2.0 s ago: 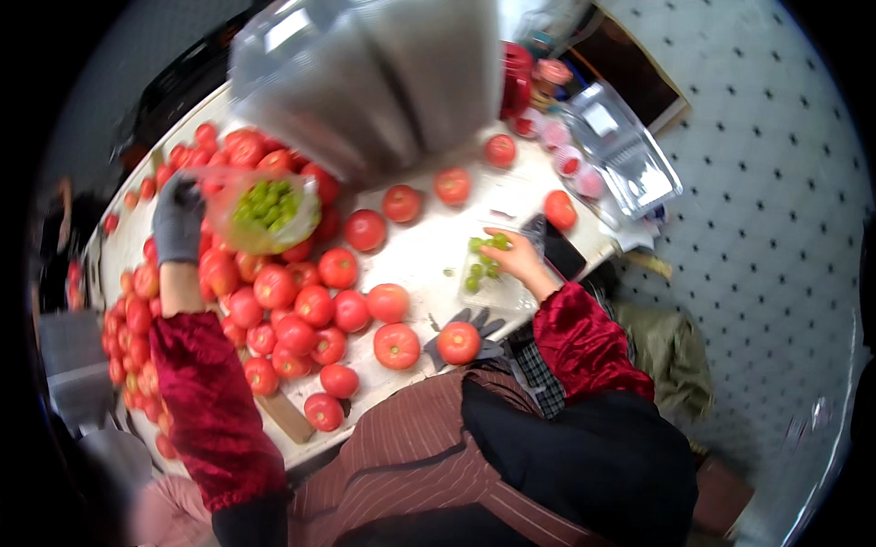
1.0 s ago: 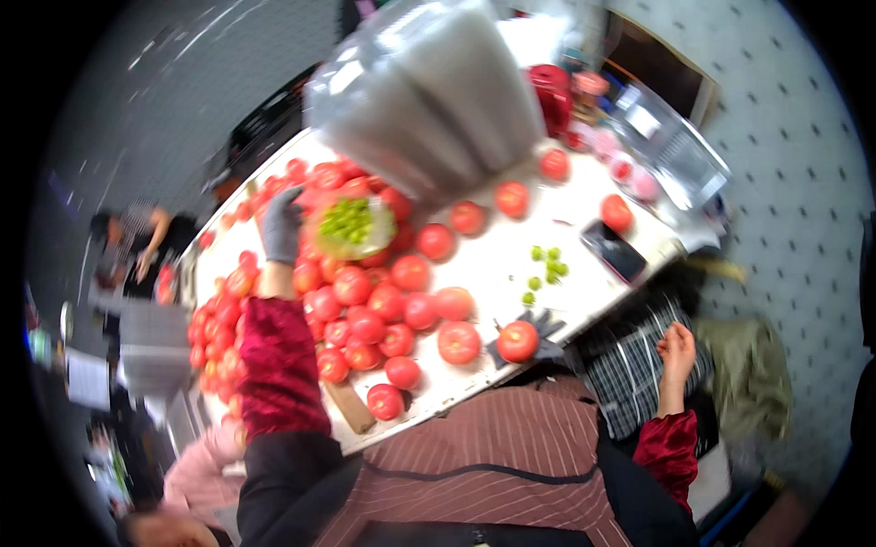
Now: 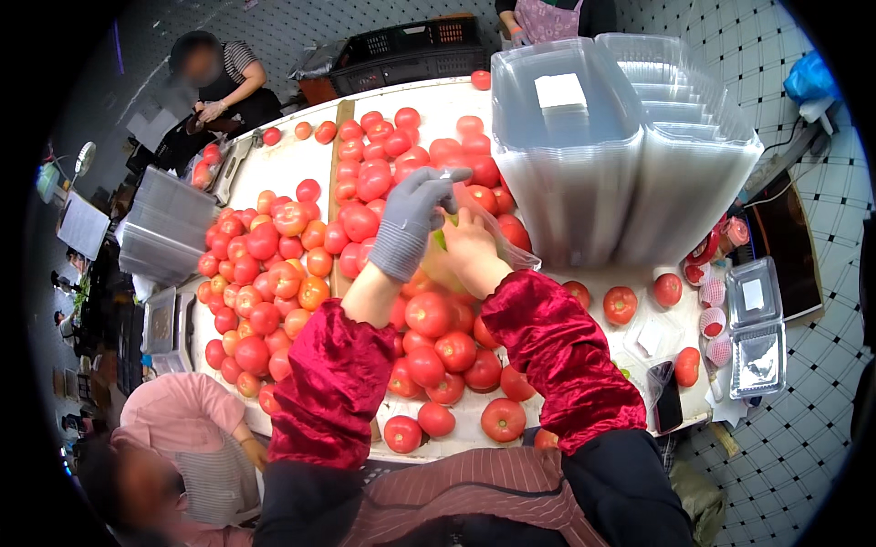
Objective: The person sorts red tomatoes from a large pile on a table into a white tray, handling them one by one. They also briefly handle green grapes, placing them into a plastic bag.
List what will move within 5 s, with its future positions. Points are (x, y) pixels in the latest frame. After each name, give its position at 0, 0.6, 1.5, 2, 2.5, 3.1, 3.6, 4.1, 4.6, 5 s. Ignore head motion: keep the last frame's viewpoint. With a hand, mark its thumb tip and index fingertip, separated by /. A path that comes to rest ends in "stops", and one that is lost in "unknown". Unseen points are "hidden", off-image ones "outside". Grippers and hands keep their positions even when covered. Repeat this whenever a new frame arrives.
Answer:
plastic bag of green grapes: (472, 235) (489, 238) (412, 168) (438, 97) (438, 105) (439, 114) stops
bunch of green grapes: hidden hidden (566, 303) (585, 348) (641, 356) (607, 390) stops
left hand: (445, 185)/(455, 194) (444, 188)/(458, 186) (384, 30)/(397, 36) (411, 52)/(416, 62) (389, 107)/(398, 97) (369, 414)/(373, 397) (387, 479)/(391, 468) (410, 480)/(412, 469) (399, 491)/(399, 482) (393, 496)/(393, 487)
right hand: (439, 245)/(448, 227) (433, 263)/(444, 241) (574, 301)/(563, 279) (582, 341)/(577, 327) (644, 351)/(643, 336) (631, 402)/(641, 390) (622, 396)/(625, 392) (618, 410)/(622, 404) (611, 402)/(614, 396) (600, 410)/(607, 401)

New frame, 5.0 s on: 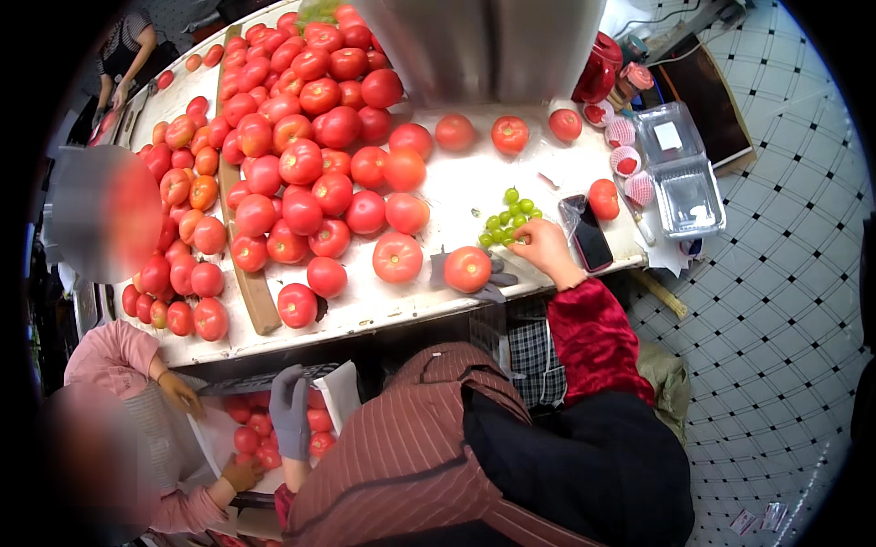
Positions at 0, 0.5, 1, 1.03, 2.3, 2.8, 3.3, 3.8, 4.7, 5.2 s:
single green grape: (508, 241) (334, 327) (308, 372) (309, 374) hidden hidden hidden hidden hidden hidden
large red tomato: hidden hidden hidden hidden hidden hidden (301, 402) (277, 419) (247, 329) (268, 145)
left hand: (302, 384)/(300, 373) (319, 358)/(303, 346) (306, 382)/(299, 379) (307, 383)/(299, 379) (316, 430)/(313, 433) (316, 397)/(296, 393) (313, 397)/(294, 395) (296, 414)/(263, 418) (264, 335)/(239, 315) (293, 150)/(245, 138)
right hand: (512, 248)/(518, 239) (353, 330)/(343, 316) (325, 368)/(308, 363) (326, 368)/(309, 363) (380, 391)/(376, 376) (391, 393)/(387, 379) (369, 384)/(363, 370) (388, 369)/(382, 357) (365, 354)/(362, 340) (369, 319)/(366, 303)

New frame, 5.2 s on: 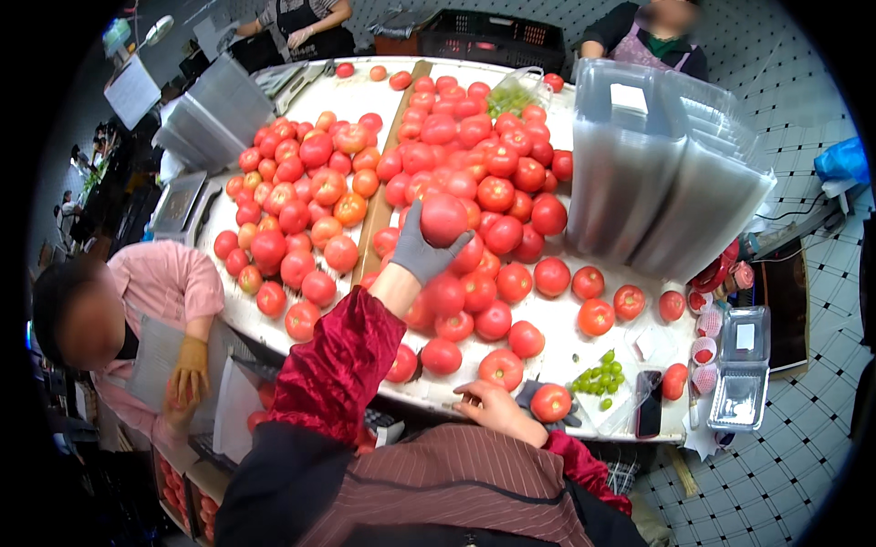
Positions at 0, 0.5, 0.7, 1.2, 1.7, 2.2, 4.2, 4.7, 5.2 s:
large red tomato: (443, 219) (453, 141) (452, 142) (442, 145) (424, 167) (371, 327) (397, 373) stops
left hand: (466, 240)/(426, 200) (416, 158)/(421, 168) (400, 171)/(400, 174) (446, 163)/(450, 136) (441, 179)/(429, 163) (426, 351)/(419, 315) (370, 341)/(412, 353) (378, 340)/(418, 355) (369, 344)/(408, 356)
right hand: (457, 407)/(459, 393) (464, 385)/(462, 371) (453, 389)/(453, 375) (487, 355)/(485, 342) (478, 347)/(475, 333) (393, 356)/(398, 269) (529, 473)/(534, 469) (588, 452)/(596, 455) (605, 348)/(608, 356)

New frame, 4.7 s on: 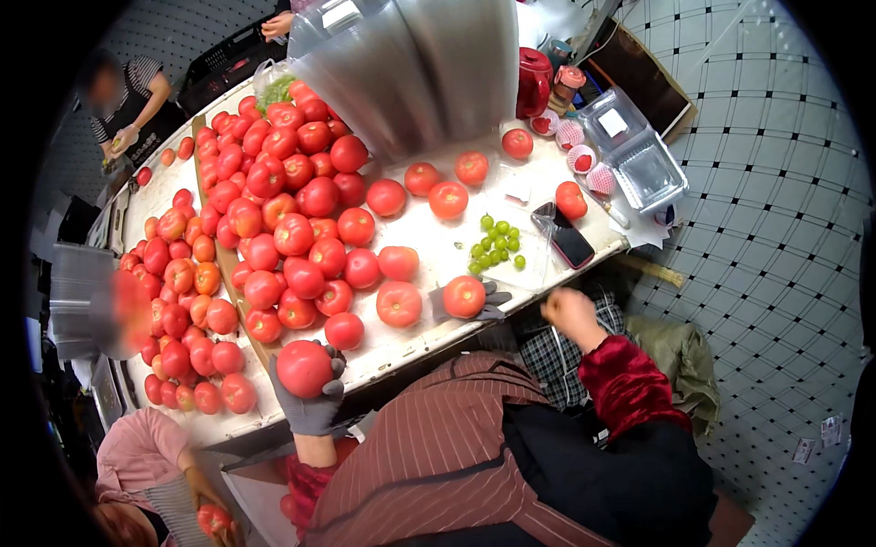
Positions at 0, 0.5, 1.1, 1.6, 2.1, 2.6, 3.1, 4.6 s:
large red tomato: (304, 368) (304, 369) (296, 368) (303, 365) (306, 366) (320, 363) (294, 387) outside
green grape with stem: hidden hidden hidden (508, 248) (513, 244) (479, 284) (313, 469) hidden
left hand: (275, 355)/(313, 343) (274, 365)/(311, 351) (266, 366)/(300, 353) (274, 362)/(312, 346) (278, 362)/(315, 346) (291, 356)/(330, 341) (268, 390)/(297, 361) outside
right hand: (543, 314)/(554, 311) (485, 220)/(494, 224) (496, 237)/(498, 233) (511, 247)/(512, 246) (510, 244)/(514, 244) (461, 495)/(454, 488) (302, 466)/(312, 464) (364, 449)/(362, 446)

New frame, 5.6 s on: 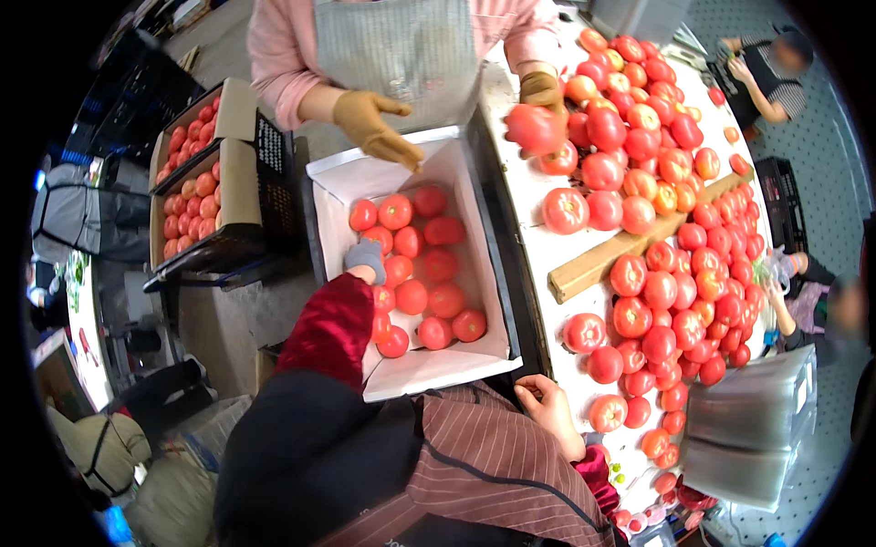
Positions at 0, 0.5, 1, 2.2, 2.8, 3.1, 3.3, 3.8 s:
red tomato: (367, 254) (544, 268) (621, 297) hidden hidden hidden hidden hidden
orange-red tomato: (397, 271) hidden hidden (399, 272) (453, 252) (525, 263) (559, 272) (657, 113)
left hand: (378, 267)/(380, 246) (533, 264)/(551, 244) (621, 279)/(630, 294) (412, 294)/(396, 278) (433, 233)/(453, 238) (529, 258)/(532, 245) (566, 275)/(575, 260) (623, 105)/(633, 114)
right hand: (517, 389)/(519, 383) (542, 386)/(544, 379) (560, 403)/(561, 397) (530, 387)/(532, 380) (531, 388)/(533, 380) (538, 386)/(540, 379) (545, 391)/(547, 385) (545, 400)/(547, 395)

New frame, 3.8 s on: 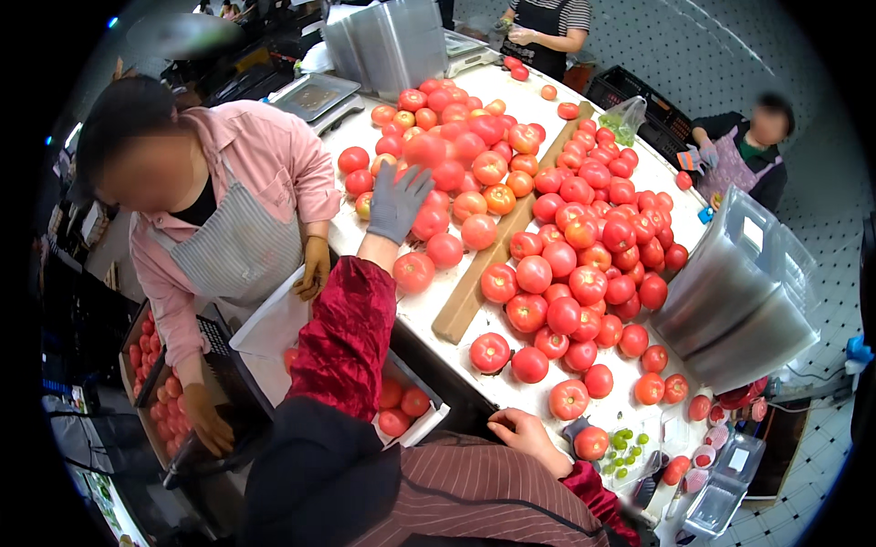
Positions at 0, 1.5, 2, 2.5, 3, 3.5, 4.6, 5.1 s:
red tomato: hidden (350, 326) (415, 210) hidden hidden hidden hidden hidden
red tomato: hidden hidden hidden (339, 363) (348, 350) (346, 330) (500, 361) (547, 345)
left hand: (389, 171)/(411, 167) (297, 326)/(345, 312) (370, 231)/(389, 227) (361, 360)/(350, 355) (329, 342)/(355, 338) (313, 323)/(348, 314) (471, 336)/(493, 342) (428, 351)/(434, 362)
right hand: (491, 426)/(494, 421) (466, 426)/(468, 420) (480, 432)/(481, 426) (476, 434)/(477, 428) (474, 442)/(475, 436) (469, 432)/(471, 427) (487, 390)/(550, 332) (580, 340)/(545, 329)

